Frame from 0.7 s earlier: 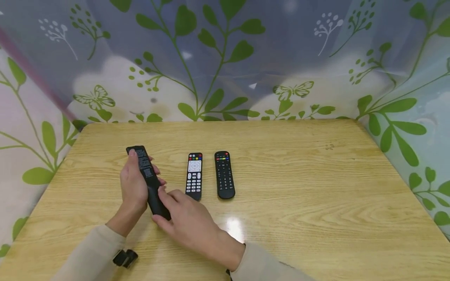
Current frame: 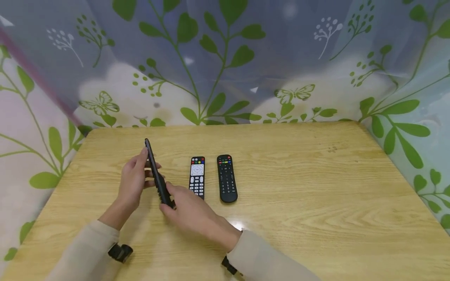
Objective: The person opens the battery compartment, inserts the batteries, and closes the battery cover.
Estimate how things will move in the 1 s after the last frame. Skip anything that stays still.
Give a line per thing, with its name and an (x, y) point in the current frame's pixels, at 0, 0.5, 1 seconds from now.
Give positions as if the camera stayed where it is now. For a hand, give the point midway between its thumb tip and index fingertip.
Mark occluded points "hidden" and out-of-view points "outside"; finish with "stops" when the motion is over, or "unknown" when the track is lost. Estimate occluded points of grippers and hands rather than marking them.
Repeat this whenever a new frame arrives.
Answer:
left hand: (154, 152) (156, 159) (161, 167)
right hand: (163, 196) (166, 184) (168, 196)

